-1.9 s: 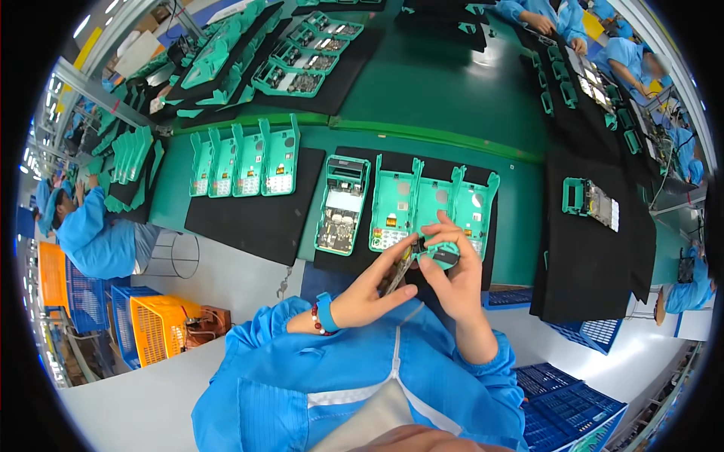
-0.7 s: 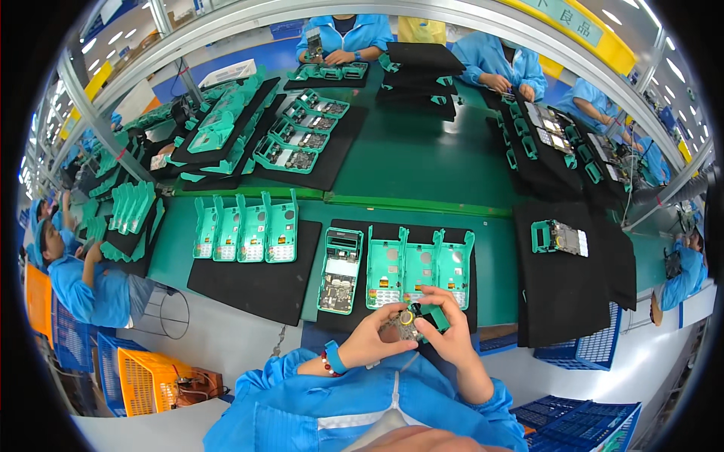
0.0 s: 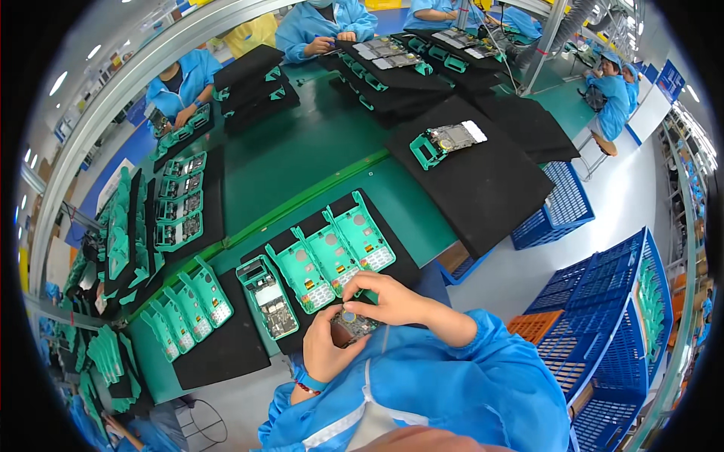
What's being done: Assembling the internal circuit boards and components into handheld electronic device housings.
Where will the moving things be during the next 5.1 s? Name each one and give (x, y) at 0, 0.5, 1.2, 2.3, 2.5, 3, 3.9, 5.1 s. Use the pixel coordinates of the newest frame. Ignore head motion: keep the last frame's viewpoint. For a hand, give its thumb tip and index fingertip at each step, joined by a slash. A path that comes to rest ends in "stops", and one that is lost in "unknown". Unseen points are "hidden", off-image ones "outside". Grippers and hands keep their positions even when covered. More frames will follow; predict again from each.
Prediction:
circuit board with green end frame: (354, 320) (360, 323) (369, 332) (360, 332) (331, 321) (320, 307) (325, 309) (329, 316)
left hand: (367, 337)/(339, 307) (370, 342)/(347, 309) (377, 351)/(361, 317) (369, 349)/(339, 316) (346, 340)/(315, 307) (335, 327)/(305, 298) (334, 330)/(310, 302) (333, 344)/(315, 305)
right hand: (350, 309)/(349, 301) (354, 316)/(355, 304) (364, 326)/(363, 312) (372, 330)/(369, 308) (484, 268)/(490, 263) (532, 220)/(527, 215) (525, 212)/(520, 214) (446, 347)/(445, 346)

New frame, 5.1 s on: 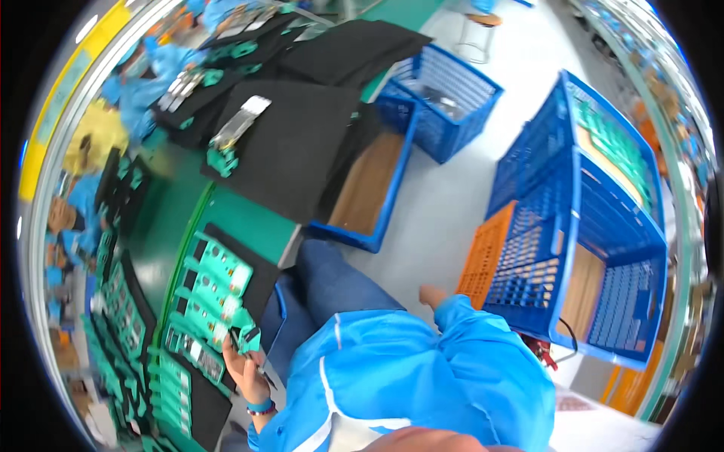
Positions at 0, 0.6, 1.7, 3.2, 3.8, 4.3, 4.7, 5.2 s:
circuit board with green end frame: (242, 339) (302, 342) (270, 329) (294, 349) (249, 322) (248, 323) (253, 329) (255, 333)
left hand: (252, 362)/(231, 333) (317, 358)/(287, 323) (282, 348)/(245, 312) (313, 363)/(280, 332) (265, 338)/(234, 309) (264, 339)/(238, 307) (268, 342)/(231, 317) (253, 339)/(249, 332)
right hand: (421, 297)/(421, 295) (301, 326)/(298, 315) (308, 290)/(307, 288) (291, 334)/(284, 325) (281, 316)/(256, 287) (264, 321)/(251, 310) (271, 326)/(255, 309) (264, 325)/(248, 305)

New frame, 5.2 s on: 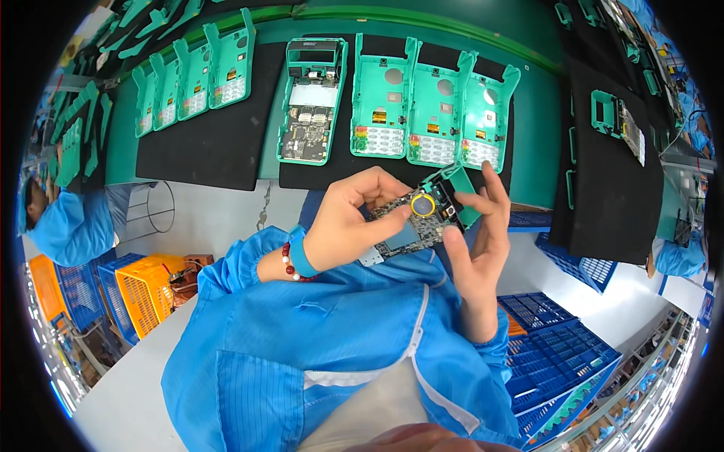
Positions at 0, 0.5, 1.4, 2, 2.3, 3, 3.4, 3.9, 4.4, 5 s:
circuit board with green end frame: (419, 217) (439, 210) (442, 217) (431, 219) (429, 105) (382, 107) (382, 101) (380, 106) (379, 104) (362, 100)
green device housing with keypad: (381, 102) (381, 102) (381, 102) (381, 102) (381, 102) (377, 114) (381, 115) (378, 115) (379, 111) (358, 92)
left hand: (409, 216)/(410, 200) (413, 235)/(422, 220) (412, 241)/(426, 233) (397, 211)/(411, 187) (351, 184)/(363, 169) (346, 183)/(370, 163) (351, 186)/(373, 167) (355, 191)/(370, 174) (361, 191)/(371, 178) (288, 138)/(306, 117)
right hand: (441, 228)/(460, 195) (423, 227)/(445, 200) (424, 238)/(446, 215) (439, 258)/(467, 187) (451, 106)/(476, 74) (378, 96)/(400, 59) (370, 75)/(392, 44) (381, 96)/(388, 68) (377, 67)/(400, 45) (435, 112)/(478, 55)

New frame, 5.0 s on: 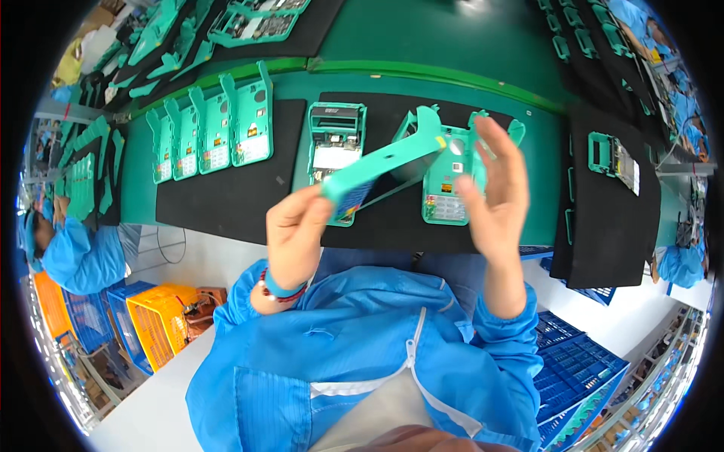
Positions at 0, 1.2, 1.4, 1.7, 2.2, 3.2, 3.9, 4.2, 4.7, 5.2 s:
circuit board with green end frame: (387, 175) (400, 167) (398, 161) stops
green device housing with keypad: (385, 169) (401, 174) (399, 166) stops
circuit board with green end frame: (615, 160) (615, 160) (615, 160) (615, 160) (430, 239) (448, 245) (439, 262) (447, 251) (459, 253) (460, 256)
left hand: (320, 208)/(335, 187) (388, 239)/(403, 218) (380, 224)/(396, 204) (389, 232)/(400, 205) (415, 204)/(451, 218) (459, 281)/(452, 197) (436, 262)/(444, 241) (440, 259)/(443, 243) (445, 269)/(451, 255) (445, 272)/(454, 254)
right hand: (450, 181)/(488, 122) (457, 241)/(480, 198) (520, 265)/(538, 231) (630, 188)/(617, 184) (453, 260)/(451, 239) (464, 270)/(474, 253) (471, 286)/(478, 274) (464, 272)/(481, 240) (455, 258)/(476, 243) (455, 278)/(490, 243)

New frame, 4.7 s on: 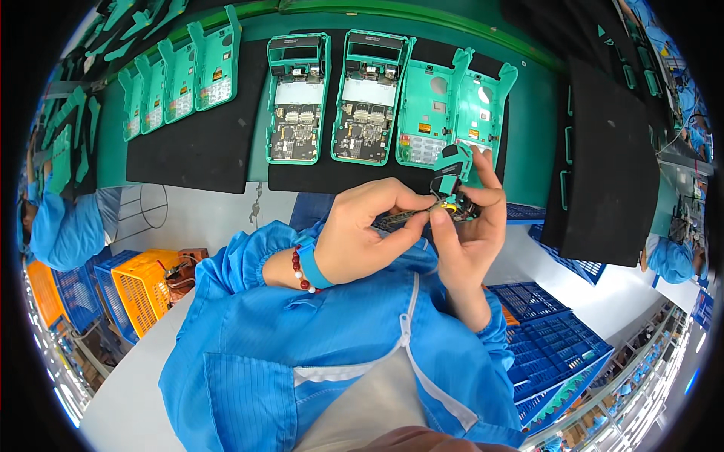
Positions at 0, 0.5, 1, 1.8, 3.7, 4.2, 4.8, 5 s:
circuit board with green end frame: (439, 203) (442, 207) (505, 148) (428, 132) (414, 112) hidden hidden hidden
green device housing with keypad: (427, 112) (427, 112) (424, 110) (420, 139) (412, 102) (396, 166) (398, 174) (399, 178)
left hand: (420, 219)/(427, 201) (420, 222)/(431, 201) (395, 190)/(414, 175) (388, 198)/(401, 189) (355, 121)/(369, 120) (292, 160)/(330, 146) (300, 169)/(341, 149) (309, 161)/(345, 147)
right hand: (433, 206)/(457, 191) (432, 230)/(474, 190) (525, 165)/(558, 131) (435, 123)/(454, 83) (515, 148)/(560, 118) (423, 196)/(462, 148) (448, 195)/(460, 154) (443, 208)/(459, 157)

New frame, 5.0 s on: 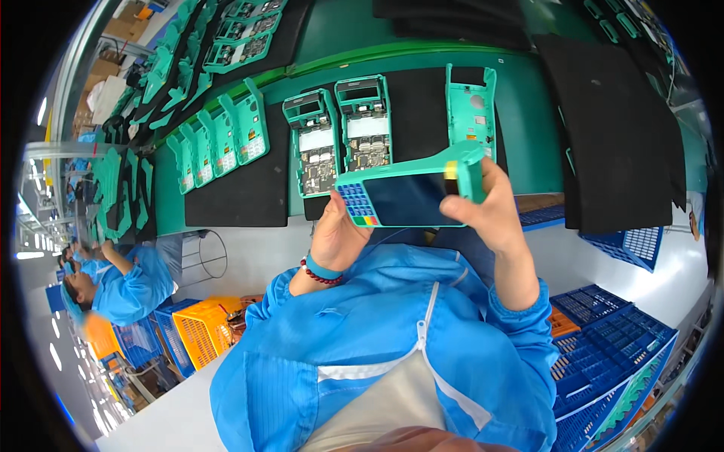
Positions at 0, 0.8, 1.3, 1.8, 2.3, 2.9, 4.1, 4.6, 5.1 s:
green device housing with keypad: (407, 192) (404, 204) (415, 195) (364, 133) stops
black foam sheet: (611, 136) (611, 136) (611, 136) (620, 135) hidden (675, 141) hidden hidden hidden
circuit board with green end frame: hidden hidden hidden hidden (623, 181) (623, 181) (415, 192) (427, 193) (434, 208)
left hand: (333, 192)/(361, 176) (340, 193)/(358, 197) (334, 199)/(349, 189) (424, 192)/(435, 173) (418, 192)/(430, 172) (415, 186)/(422, 164) (408, 213)/(394, 153) (423, 215)/(411, 157) (438, 226)/(409, 155)
right hand: (437, 203)/(447, 160) (409, 244)/(422, 183) (448, 211)/(466, 151) (576, 210)/(594, 177) unknown

